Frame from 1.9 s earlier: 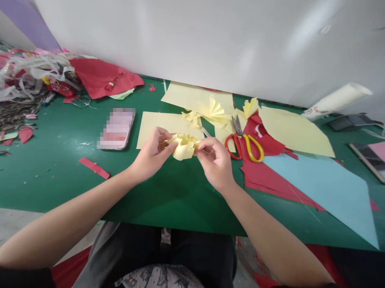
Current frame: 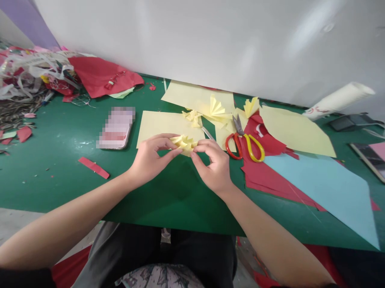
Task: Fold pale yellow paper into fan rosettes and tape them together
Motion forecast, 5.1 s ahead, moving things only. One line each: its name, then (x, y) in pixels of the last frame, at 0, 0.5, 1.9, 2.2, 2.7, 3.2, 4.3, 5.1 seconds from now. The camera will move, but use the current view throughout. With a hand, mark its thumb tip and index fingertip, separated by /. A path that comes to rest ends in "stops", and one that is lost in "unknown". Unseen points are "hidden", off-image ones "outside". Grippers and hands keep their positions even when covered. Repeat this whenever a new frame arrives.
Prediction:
pale yellow pleated paper rosette with raised center: (185, 143) (180, 146) (241, 126) (264, 124) (225, 144) (201, 152) (191, 160) (193, 158)
pale yellow pleated paper rosette: (214, 110) (214, 110) (214, 110) (214, 111) (191, 131) (187, 161) (182, 171) (184, 170)
left hand: (181, 149)/(177, 152) (184, 151)/(177, 134) (226, 109)/(232, 89) (221, 105)/(225, 109) (196, 143)/(203, 147) (175, 151)/(188, 152) (179, 158)/(179, 141) (178, 149)/(177, 143)
right hand: (193, 153)/(192, 155) (188, 155)/(191, 153) (252, 123)/(251, 119) (274, 116)/(273, 111) (223, 143)/(228, 127) (199, 167)/(197, 140) (199, 147)/(200, 152) (202, 145)/(203, 136)

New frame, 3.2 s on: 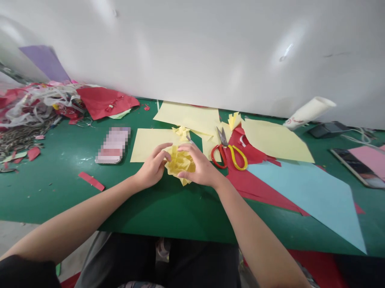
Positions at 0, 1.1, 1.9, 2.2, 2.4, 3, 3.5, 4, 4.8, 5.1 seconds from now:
pale yellow pleated paper rosette with raised center: (180, 162) (174, 169) (175, 167) (173, 169) (173, 169) (173, 168) (173, 168) (173, 167) (174, 160) (174, 161)
pale yellow pleated paper rosette: (178, 171) (174, 181) (176, 180) (175, 181) (175, 181) hidden hidden hidden hidden hidden
left hand: (159, 162)/(169, 162) (164, 168)/(163, 153) (163, 160)/(162, 155) (163, 160)/(161, 156) (164, 159)/(162, 155) (166, 161)/(167, 154) (167, 160)/(168, 157) (168, 161)/(169, 157) (172, 166)/(169, 152) (166, 160)/(162, 148)
right hand: (177, 174)/(175, 152) (180, 158)/(182, 162) (182, 156)/(182, 148) (178, 171)/(173, 163) (176, 170)/(172, 165) (176, 168)/(171, 166) (177, 172)/(171, 167) (176, 169)/(171, 169) (174, 165)/(171, 166) (174, 165)/(171, 167)

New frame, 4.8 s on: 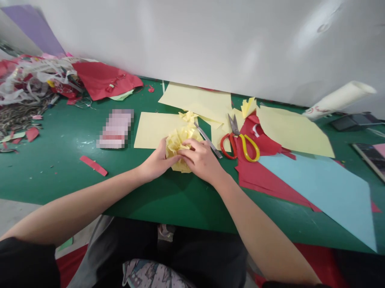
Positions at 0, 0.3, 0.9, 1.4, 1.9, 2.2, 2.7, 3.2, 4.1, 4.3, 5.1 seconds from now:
pale yellow pleated paper rosette with raised center: (183, 148) (183, 149) (183, 150) (181, 150) (182, 145) (183, 144) (180, 147) (178, 153) (179, 161) (179, 165) (179, 168)
left hand: (181, 154)/(177, 139) (174, 147)/(169, 134) (169, 153)/(178, 141) (176, 152)/(176, 137) (167, 149)/(171, 134) (170, 150)/(168, 130) (167, 138)/(161, 142) (168, 148)/(166, 131) (175, 146)/(176, 145) (177, 150)/(179, 144) (176, 151)/(180, 148)
right hand: (183, 154)/(178, 154) (182, 153)/(178, 155) (184, 151)/(179, 150) (182, 154)/(178, 145) (197, 139)/(198, 133) (197, 137)/(201, 134) (196, 140)/(198, 141) (195, 143)/(185, 138) (192, 146)/(186, 136) (191, 146)/(182, 142) (186, 147)/(187, 149)

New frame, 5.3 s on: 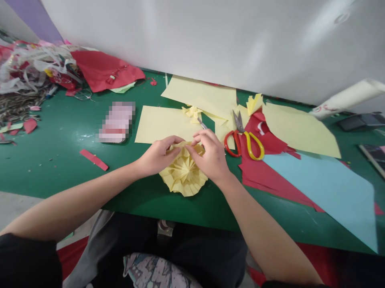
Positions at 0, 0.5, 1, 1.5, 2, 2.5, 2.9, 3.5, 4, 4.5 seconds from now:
pale yellow pleated paper rosette with raised center: (185, 169) (185, 169) (185, 169) (184, 169) (182, 164) (178, 163) (179, 148) (187, 137) (184, 145) (184, 152)
left hand: (181, 148)/(185, 145) (180, 146)/(184, 146) (182, 146)/(186, 147) (183, 152)/(185, 149) (178, 148)/(175, 154) (176, 147)/(176, 151) (172, 136)/(172, 136) (176, 139)/(170, 130) (174, 137)/(170, 143) (178, 137)/(173, 142)
right hand: (187, 145)/(193, 148) (189, 144)/(193, 150) (193, 144)/(197, 152) (195, 144)/(201, 153) (188, 151)/(187, 143) (179, 165)/(176, 159) (183, 151)/(184, 139) (196, 138)/(194, 141) (193, 144)/(194, 128) (200, 138)/(200, 143)

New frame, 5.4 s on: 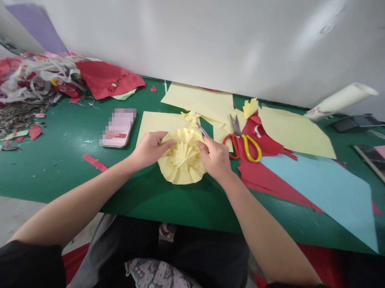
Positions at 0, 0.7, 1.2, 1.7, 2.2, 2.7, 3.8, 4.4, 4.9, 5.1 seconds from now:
pale yellow pleated paper rosette with raised center: (183, 157) (183, 145) (183, 139) (183, 149) (179, 155) (181, 155) (186, 150) (183, 150) (186, 146) (192, 146)
left hand: (175, 142)/(168, 149) (168, 133)/(161, 144) (179, 145)/(184, 138) (178, 151)/(184, 143) (177, 144)/(183, 148) (175, 156)/(185, 146) (178, 142)/(184, 140) (172, 133)/(179, 134) (160, 125)/(179, 131) (167, 129)/(178, 134)
right hand: (198, 142)/(196, 147) (196, 140)/(196, 134) (198, 138)/(196, 134) (184, 158)/(179, 142) (183, 159)/(174, 151) (182, 159)/(174, 155) (192, 142)/(193, 140) (200, 140)/(202, 136) (203, 139)/(206, 132) (211, 134)/(212, 128)

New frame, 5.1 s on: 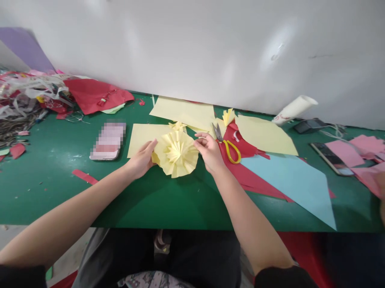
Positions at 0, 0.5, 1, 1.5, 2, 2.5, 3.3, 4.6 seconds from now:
pale yellow pleated paper rosette with raised center: (176, 153) (186, 168) stops
pale yellow pleated paper rosette: (162, 152) (168, 142) (169, 142) (163, 137) stops
white tape roll: (236, 136) (236, 134) (236, 133) (230, 122) (175, 147) (168, 152) (165, 147) (160, 150)
left hand: (156, 139)/(165, 143) (156, 140)/(155, 139) (154, 150)/(161, 140) (156, 145)/(154, 131) (170, 160)/(174, 155) (172, 165)/(172, 163) (169, 166)/(172, 167) (169, 164)/(163, 169)
right hand: (194, 141)/(195, 136) (221, 133)/(220, 135) (234, 133)/(232, 137) (235, 126)/(243, 122) (193, 145)/(191, 132) (174, 165)/(176, 135) (180, 165)/(182, 150) (176, 159)/(176, 144)

